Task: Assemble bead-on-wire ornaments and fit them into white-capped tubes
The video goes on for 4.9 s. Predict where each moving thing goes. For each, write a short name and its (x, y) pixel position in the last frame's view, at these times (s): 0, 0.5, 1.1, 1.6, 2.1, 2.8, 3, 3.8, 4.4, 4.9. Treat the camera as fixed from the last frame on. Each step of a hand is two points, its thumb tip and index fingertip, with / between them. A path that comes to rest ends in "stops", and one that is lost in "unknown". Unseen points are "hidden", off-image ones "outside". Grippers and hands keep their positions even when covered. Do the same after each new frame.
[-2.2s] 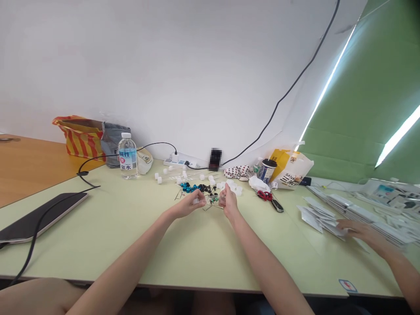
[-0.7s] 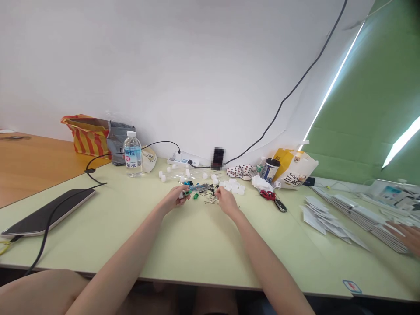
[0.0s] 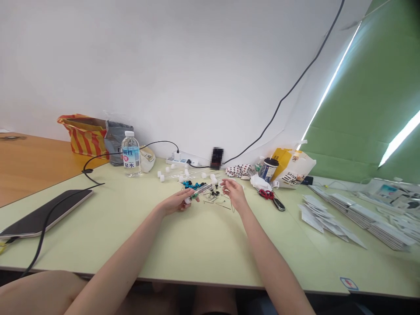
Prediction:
clear tube with white base and ornament inside: (199, 192) (198, 194) (199, 194) (201, 194) (203, 193) (202, 194) (201, 194) (146, 179) stops
white tube cap: hidden (229, 188) (231, 184) (214, 188) (218, 189) (218, 191) (216, 188) (145, 167) stops
left hand: (194, 192)/(196, 199) (195, 194)/(197, 197) (196, 196)/(197, 195) (197, 195)/(197, 196) (197, 195)/(196, 197) (197, 195)/(195, 198) (199, 196)/(196, 197) (154, 183)/(147, 179) (189, 192)/(191, 186) (192, 195)/(192, 191)
right hand: (226, 183)/(222, 182) (226, 196)/(224, 194) (224, 187)/(226, 182) (218, 186)/(219, 182) (215, 193)/(215, 187) (215, 195)/(213, 188) (213, 191)/(212, 183) (203, 205)/(202, 193) (199, 200)/(198, 192) (203, 199)/(202, 197)

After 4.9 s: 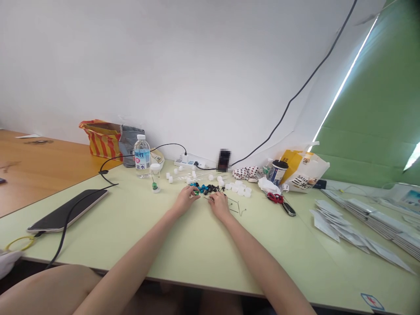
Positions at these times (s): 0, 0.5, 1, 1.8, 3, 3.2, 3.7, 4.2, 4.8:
green bead ornament: (198, 194) (199, 198) (199, 199) (199, 199) (188, 190) (189, 190) (189, 191) stops
left hand: (200, 196)/(199, 193) (205, 199)/(202, 201) (204, 201)/(201, 200) (206, 203)/(206, 202) (190, 185)/(188, 189) (190, 185)/(188, 190) (191, 186)/(189, 190) stops
right hand: (210, 200)/(209, 198) (211, 196)/(211, 198) (210, 197)/(208, 200) (209, 197)/(206, 200) (219, 205)/(219, 206) (220, 203)/(218, 204) (225, 202)/(218, 204) (225, 206)/(216, 205) (225, 206)/(216, 206)

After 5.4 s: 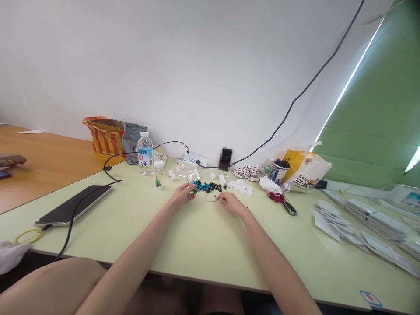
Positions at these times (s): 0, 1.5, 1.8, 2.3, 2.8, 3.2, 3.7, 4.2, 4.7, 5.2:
green bead ornament: (195, 191) (203, 197) stops
thin metal wire pin: (214, 200) (207, 195) stops
left hand: (197, 185)/(195, 189) (205, 202)/(202, 198) stops
right hand: (224, 201)/(216, 201) (211, 199)/(203, 197) (212, 199)/(204, 197) (211, 198)/(208, 200) stops

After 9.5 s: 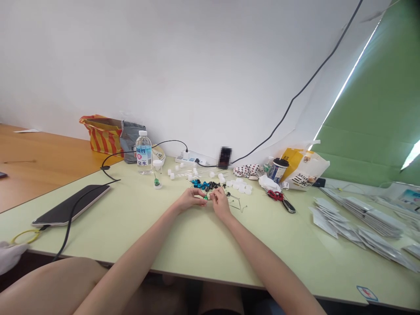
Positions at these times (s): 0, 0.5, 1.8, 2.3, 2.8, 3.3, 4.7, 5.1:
small black bead: hidden hidden hidden hidden hidden (228, 195) (228, 194) (207, 194)
left hand: (207, 202)/(204, 198) (207, 200)/(204, 198) (205, 200)/(204, 197) (206, 198)/(203, 197) (206, 200)/(203, 197) (206, 201)/(206, 198) (201, 191)/(200, 189) (201, 193)/(202, 191)
right hand: (212, 194)/(211, 200) (211, 196)/(210, 198) (210, 197)/(208, 202) (213, 196)/(209, 198) (211, 197)/(210, 201) (211, 203)/(207, 206) (229, 195)/(229, 194) (205, 198)/(206, 196)

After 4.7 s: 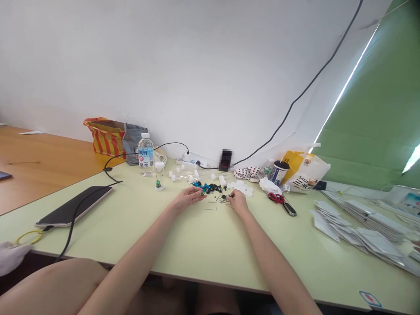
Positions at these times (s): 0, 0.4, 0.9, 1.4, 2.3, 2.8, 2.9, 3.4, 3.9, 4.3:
small black bead: (229, 196) (208, 196) (208, 198) stops
right hand: (229, 197)/(230, 196) (206, 200)/(207, 198) (209, 195)/(210, 195) (211, 196)/(210, 199) (214, 191)/(206, 196) (216, 191)/(208, 195) (215, 190)/(209, 194) (212, 194)/(209, 196) (213, 191)/(212, 204) (213, 193)/(212, 194)

